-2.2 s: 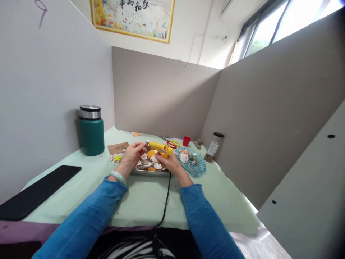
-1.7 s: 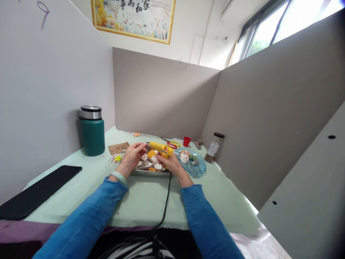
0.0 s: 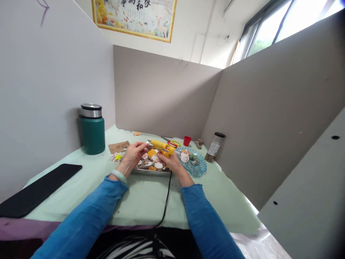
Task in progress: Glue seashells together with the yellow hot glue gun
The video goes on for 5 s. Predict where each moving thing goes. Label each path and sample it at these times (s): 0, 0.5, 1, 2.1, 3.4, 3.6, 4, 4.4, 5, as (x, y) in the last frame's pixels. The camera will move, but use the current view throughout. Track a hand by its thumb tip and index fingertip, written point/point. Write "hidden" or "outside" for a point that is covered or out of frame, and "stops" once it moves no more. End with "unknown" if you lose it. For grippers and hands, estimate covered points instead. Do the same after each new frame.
yellow hot glue gun: (164, 147) (165, 147) (165, 147) (165, 147) (173, 142) stops
small white seashell: (147, 143) (147, 143) (147, 143) (147, 143) (163, 148) stops
small brownish seashell: hidden hidden hidden hidden hidden hidden (145, 155) (150, 149) (156, 148)
left hand: (147, 144)/(145, 145) (147, 144)/(145, 144) (147, 144)/(145, 145) (147, 144)/(145, 145) (148, 150)/(146, 150) (142, 158)/(147, 157) (142, 160)/(144, 160) (150, 151)/(150, 153) (156, 151)/(156, 148)
right hand: (157, 154)/(158, 156) (157, 154)/(158, 155) (157, 154)/(158, 156) (157, 153)/(159, 155) (164, 149)/(166, 146) (164, 149)/(166, 146) (163, 150)/(165, 147) stops

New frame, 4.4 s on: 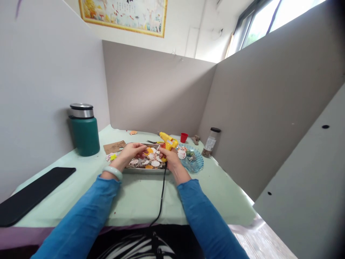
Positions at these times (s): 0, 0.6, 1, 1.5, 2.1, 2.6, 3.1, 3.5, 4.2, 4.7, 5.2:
small brownish seashell: (146, 147) (151, 146) (154, 146) (155, 146) hidden hidden (150, 146) (152, 147) stops
left hand: (146, 149)/(146, 152) (152, 149)/(152, 146) (155, 147)/(156, 146) (156, 148)/(157, 146) (155, 145)/(155, 143) (147, 156)/(149, 155) (148, 154)/(150, 152) (151, 151)/(152, 147) (155, 149)/(152, 148) stops

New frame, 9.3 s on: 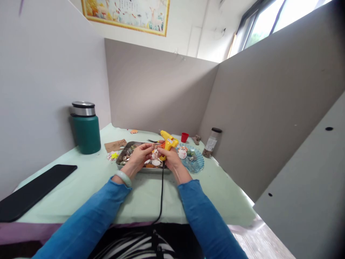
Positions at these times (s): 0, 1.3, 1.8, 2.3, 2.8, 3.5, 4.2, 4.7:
yellow hot glue gun: (169, 140) (165, 140) (165, 141) (167, 141) (170, 139) (167, 141) (156, 157) (156, 157)
small white seashell: (157, 148) (155, 148) (156, 148) (156, 147) (153, 147) (148, 144) (151, 145) (154, 146)
small brownish seashell: (154, 147) (154, 148) (154, 147) (155, 146) (153, 147) (148, 144) (151, 145) (154, 146)
right hand: (158, 148)/(161, 142) (156, 149)/(159, 147) (156, 148)/(159, 147) (157, 148)/(158, 147) (159, 146)/(163, 141) (158, 147)/(161, 144) (158, 148)/(158, 149) (157, 147)/(156, 149)

